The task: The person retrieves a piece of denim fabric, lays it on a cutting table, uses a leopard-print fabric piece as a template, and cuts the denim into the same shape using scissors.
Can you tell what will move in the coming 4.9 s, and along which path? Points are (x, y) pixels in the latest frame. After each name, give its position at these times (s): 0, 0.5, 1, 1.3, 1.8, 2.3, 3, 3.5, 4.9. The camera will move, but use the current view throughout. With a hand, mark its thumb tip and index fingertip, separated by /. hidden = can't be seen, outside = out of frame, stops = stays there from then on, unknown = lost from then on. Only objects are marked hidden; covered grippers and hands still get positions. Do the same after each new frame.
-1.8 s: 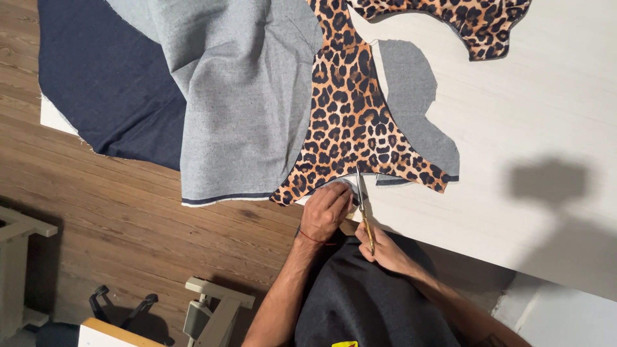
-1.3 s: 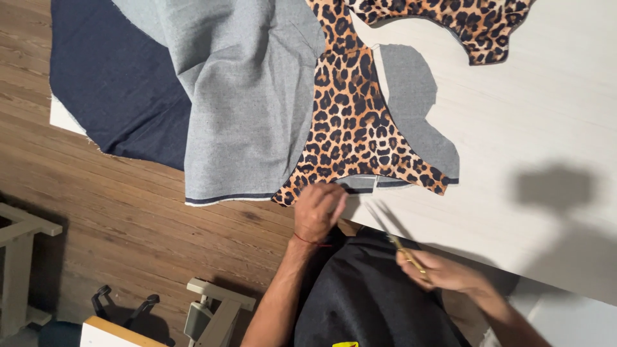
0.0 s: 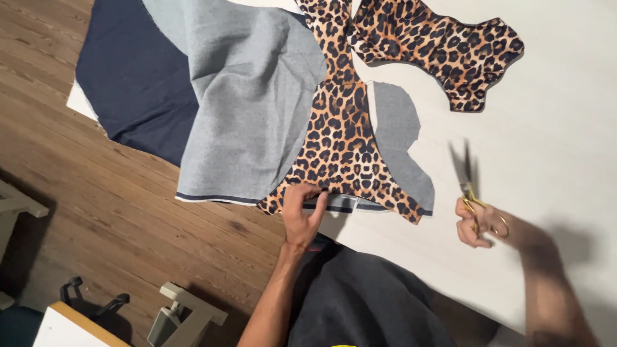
gold-handled scissors: (469, 193) (429, 104) (417, 90) (417, 89) (417, 90) (416, 92) (421, 95) (422, 95) (406, 137)
leopard-print template with black and white lining: (339, 140) (336, 131) (338, 126) (339, 130) (337, 125) (339, 125) (341, 118) (340, 119) (340, 105)
left hand: (324, 193)/(319, 192) (333, 72)/(338, 67) (344, 75)/(361, 70) (343, 84)/(351, 75) (344, 86)/(355, 77) (340, 85)/(358, 73) (333, 26)/outside (335, 25)/(330, 22) (282, 121)/(278, 117)
right hand: (488, 211)/(468, 224) (440, 114)/(458, 119) (429, 103)/(447, 100) (433, 100)/(449, 94) (432, 102)/(448, 100) (433, 103)/(447, 99) (439, 110)/(453, 103) (438, 109)/(454, 106) (417, 151)/(420, 163)

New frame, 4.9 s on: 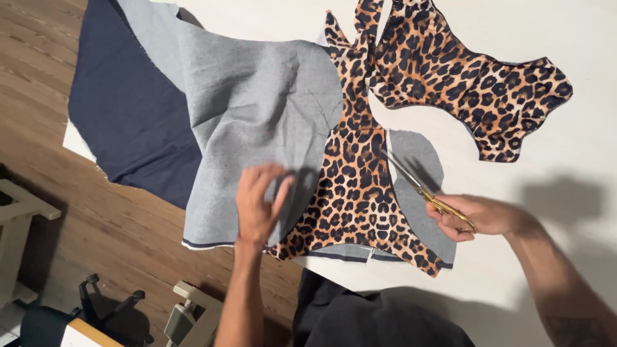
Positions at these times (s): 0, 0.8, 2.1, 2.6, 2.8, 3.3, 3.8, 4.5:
gold-handled scissors: (428, 196) (418, 216) (494, 155) (428, 133) (432, 128) (425, 132) (417, 135) (418, 137)
leopard-print template with black and white lining: (355, 162) (354, 167) (458, 97) stops
large denim fabric: (222, 125) (222, 125) (222, 125) (246, 138) (246, 148) (244, 154) stops
left hand: (291, 180)/(287, 174) (276, 261)/(274, 261) (386, 156)/(374, 153) (382, 148)/(370, 148) (376, 146)/(367, 151) (368, 147)/(363, 152) stops
right hand: (441, 218)/(442, 223) (406, 257)/(410, 246) (492, 165)/(519, 182) (446, 143)/(468, 141) (457, 140)/(479, 132) (460, 150)/(459, 144) (433, 150)/(444, 149) (434, 151)/(445, 148)

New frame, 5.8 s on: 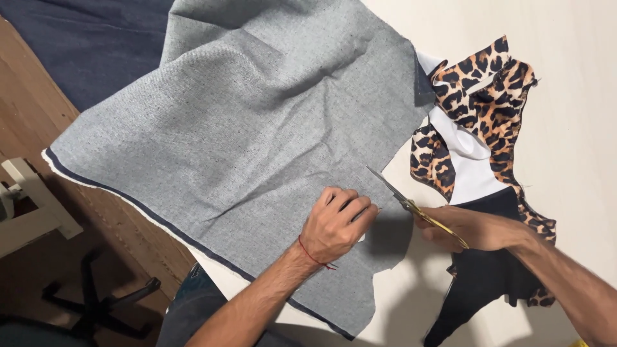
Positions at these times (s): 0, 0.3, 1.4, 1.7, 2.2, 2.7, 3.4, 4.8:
gold-handled scissors: (411, 205) (411, 206) (397, 191) (392, 187) (393, 187) (496, 263) (419, 321) (423, 321)
large denim fabric: (231, 101) (230, 105) (228, 90) (229, 86) (224, 77) (224, 89) (217, 70) (233, 35)
left hand: (368, 202)/(370, 209) (367, 205)/(371, 210) (367, 204)/(370, 211) (364, 204)/(371, 210) (365, 204)/(368, 213) (349, 269)/(341, 265) (349, 200)/(347, 197) (367, 168)/(363, 171)
right hand: (419, 235)/(432, 236) (422, 235)/(428, 239) (401, 221)/(427, 223) (398, 217)/(426, 213) (400, 216)/(429, 213) (484, 311)/(483, 303) (409, 343)/(432, 334) (285, 279)/(293, 281)

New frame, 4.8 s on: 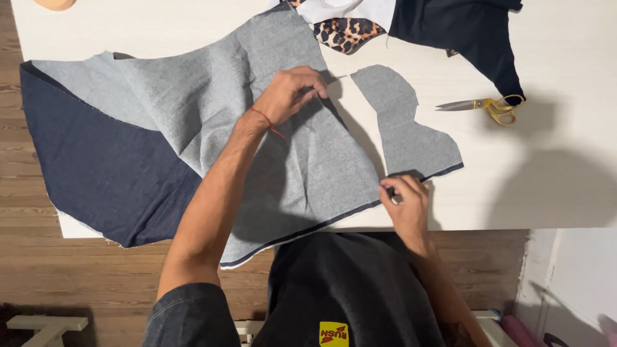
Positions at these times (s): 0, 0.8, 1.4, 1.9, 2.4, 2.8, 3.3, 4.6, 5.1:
left hand: (322, 93)/(324, 96) (300, 102)/(310, 102) (298, 103)/(308, 104) (304, 98)/(308, 103) (380, 152)/(368, 127) (355, 132)/(332, 103) (353, 132)/(336, 98) (352, 137)/(337, 100) (345, 130)/(333, 96)
right hand: (378, 189)/(381, 183) (369, 211)/(361, 195) (367, 215)/(361, 199) (358, 214)/(357, 194) (354, 217)/(357, 202) (358, 220)/(354, 193) (365, 226)/(357, 197) (364, 186)/(358, 174) (363, 187)/(358, 173)

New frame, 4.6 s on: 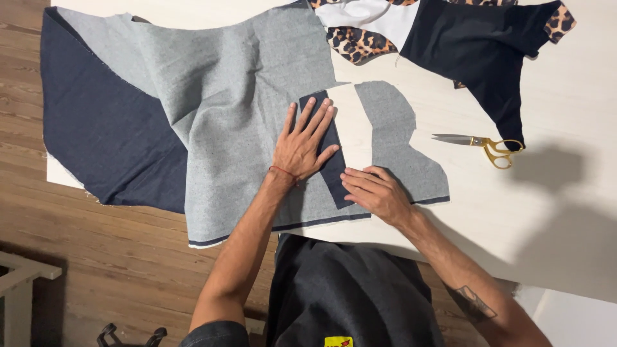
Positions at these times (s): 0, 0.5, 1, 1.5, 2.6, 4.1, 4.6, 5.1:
left hand: (342, 147)/(335, 108) (337, 139)/(332, 103) (332, 131)/(331, 115) (341, 136)/(335, 106) (332, 179)/(337, 121) (337, 154)/(335, 119) (336, 145)/(336, 108) (336, 142)/(336, 106)

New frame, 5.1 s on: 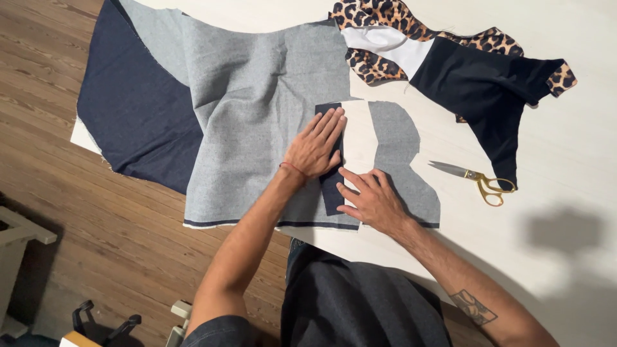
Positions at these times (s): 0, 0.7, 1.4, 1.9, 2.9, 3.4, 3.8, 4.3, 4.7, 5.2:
gold-handled scissors: (473, 175) (473, 175) (473, 175) (473, 175) (473, 180) (389, 240) (399, 233) (363, 219) (367, 222) (390, 211)
left hand: (340, 151)/(345, 117) (335, 174)/(342, 120) (341, 191)/(345, 121) stops
right hand: (336, 207)/(340, 185) (337, 208)/(339, 185) (338, 209)/(353, 194) (385, 177)/(389, 170) (481, 194)/(490, 179) (404, 256)/(408, 257) (415, 242)/(428, 249) (378, 231)/(392, 229) (385, 240)/(394, 228) (392, 231)/(376, 229)

